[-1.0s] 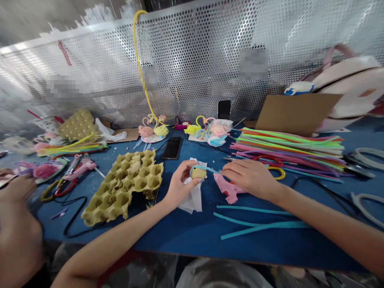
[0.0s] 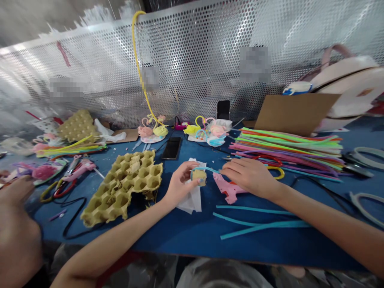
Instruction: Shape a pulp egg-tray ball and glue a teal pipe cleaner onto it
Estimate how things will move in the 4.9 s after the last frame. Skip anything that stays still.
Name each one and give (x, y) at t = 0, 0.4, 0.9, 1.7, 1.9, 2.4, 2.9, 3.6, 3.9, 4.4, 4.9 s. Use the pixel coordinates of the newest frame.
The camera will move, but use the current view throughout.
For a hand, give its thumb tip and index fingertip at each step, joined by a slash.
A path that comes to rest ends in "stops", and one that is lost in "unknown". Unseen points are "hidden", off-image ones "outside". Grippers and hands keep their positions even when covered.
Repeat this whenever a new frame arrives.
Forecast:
yellowish pulp egg-tray ball: (199, 177) (200, 178) (200, 177) (202, 173) (202, 174) (206, 180) stops
teal pipe cleaner: (207, 169) (208, 167) (211, 166) (219, 164) (220, 165) (230, 168) (228, 169) (231, 168) stops
pink hot glue gun: (227, 187) (227, 187) (227, 187) (237, 192) (246, 184) (244, 176) (242, 177) (243, 178) stops
left hand: (202, 179)/(199, 168) (201, 181)/(198, 170) (201, 177)/(197, 168) (202, 176)/(198, 165) (203, 177)/(198, 165) (206, 187)/(202, 172) (206, 188)/(203, 173) (205, 189)/(201, 173) (205, 189)/(201, 173) (204, 189)/(200, 173) (204, 186)/(200, 171)
right hand: (228, 171)/(223, 173) (230, 169)/(224, 170) (227, 179)/(228, 176) (247, 192)/(239, 188) (251, 188)/(249, 188) (241, 184)/(239, 190) (238, 185)/(237, 190) (239, 186)/(241, 192) (238, 187)/(241, 191) (239, 186)/(236, 187) (240, 187)/(237, 188)

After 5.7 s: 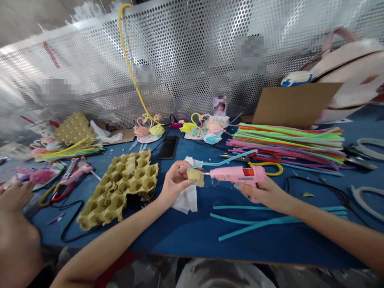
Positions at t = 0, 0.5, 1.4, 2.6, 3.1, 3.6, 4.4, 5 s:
left hand: (192, 183)/(189, 167) (191, 178)/(187, 165) stops

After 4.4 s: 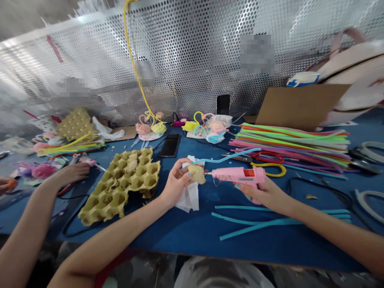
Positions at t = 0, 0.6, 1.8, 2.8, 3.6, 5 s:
yellowish pulp egg-tray ball: (197, 174) (198, 174) (196, 172) (190, 167) (198, 176) (198, 179)
teal pipe cleaner: (224, 160) (225, 161) (222, 157) (213, 151) (214, 166) (205, 174)
pink hot glue gun: (241, 176) (242, 176) (238, 177) (227, 189) (221, 188) (221, 188)
left hand: (191, 174)/(190, 163) (193, 174)/(191, 164) (189, 171)/(188, 162) (188, 167)/(183, 160) (196, 179)/(192, 167) (198, 185)/(194, 171)
right hand: (234, 187)/(233, 185) (235, 187)/(234, 184) (232, 187)/(228, 183) (233, 196)/(233, 188) (230, 181)/(227, 172) (222, 179)/(216, 179)

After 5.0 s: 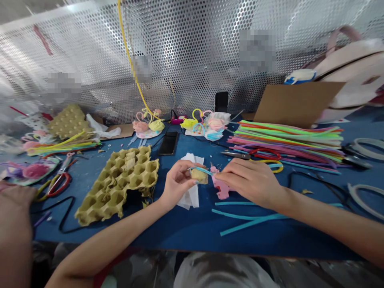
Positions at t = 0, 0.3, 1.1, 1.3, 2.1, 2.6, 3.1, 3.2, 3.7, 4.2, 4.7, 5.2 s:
yellowish pulp egg-tray ball: (199, 176) (198, 174) (197, 171) (197, 172) (199, 173) (200, 174) (200, 178) (201, 178) (202, 179) (202, 180) (203, 180) (204, 183)
teal pipe cleaner: (206, 171) (206, 170) (205, 170) (205, 170) (205, 171) (205, 171) (205, 173) (205, 173) (205, 174) (206, 175) (207, 177) (208, 180)
left hand: (199, 182)/(194, 168) (196, 177)/(192, 165) (194, 172)/(190, 162) (194, 172)/(190, 163) (195, 173)/(191, 164) (196, 178)/(194, 162) (202, 188)/(204, 169) (204, 190)/(205, 169) (205, 190)/(206, 170) (204, 190)/(205, 170) (206, 191)/(207, 171) (207, 196)/(207, 174)
right hand: (223, 176)/(217, 176) (223, 177)/(215, 175) (217, 179)/(211, 179) (217, 179)/(211, 180) (216, 182)/(211, 183) (219, 181)/(212, 183) (220, 180)/(215, 182) (221, 180)/(215, 181) (225, 179)/(216, 181) (224, 181)/(216, 182) (225, 180)/(218, 182) (223, 179)/(225, 183)

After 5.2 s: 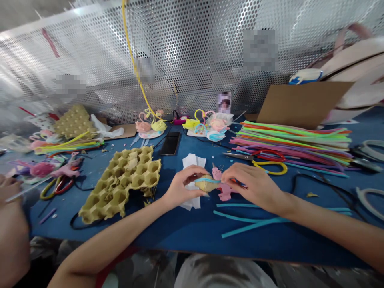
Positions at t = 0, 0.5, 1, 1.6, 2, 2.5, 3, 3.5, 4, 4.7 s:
left hand: (209, 197)/(209, 175) (210, 195)/(212, 176) (211, 196)/(211, 176) (208, 189)/(208, 172) (208, 188)/(207, 172) (208, 189)/(207, 173) (211, 195)/(209, 176) (210, 192)/(213, 175) (212, 195)/(212, 176) (213, 202)/(212, 180)
right hand: (225, 181)/(227, 185) (226, 183)/(225, 187) (224, 182)/(225, 187) (225, 176)/(218, 175) (226, 177)/(218, 176) (227, 180)/(218, 179) (227, 180)/(218, 180) (226, 184)/(217, 183) stops

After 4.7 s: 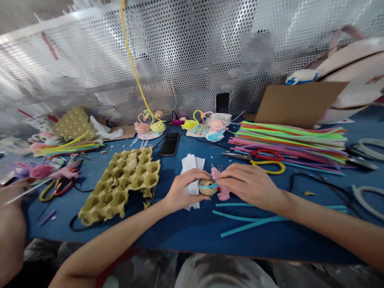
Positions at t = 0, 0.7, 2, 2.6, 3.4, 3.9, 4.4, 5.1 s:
teal pipe cleaner: (210, 186) (210, 191) (209, 188) (209, 187) (209, 186) (209, 185) (208, 184) (211, 171)
left hand: (211, 201)/(211, 180) (213, 202)/(214, 179) (211, 199)/(210, 181) (211, 199)/(211, 181) (211, 200)/(209, 181) (210, 199)/(208, 179) (209, 197)/(207, 178) (205, 190)/(206, 171)
right hand: (225, 183)/(217, 183) (222, 189)/(217, 187) (221, 181)/(220, 183) (223, 184)/(217, 184) (223, 183)/(217, 183) (223, 183)/(218, 183) (226, 180)/(217, 179) (228, 164)/(223, 165)

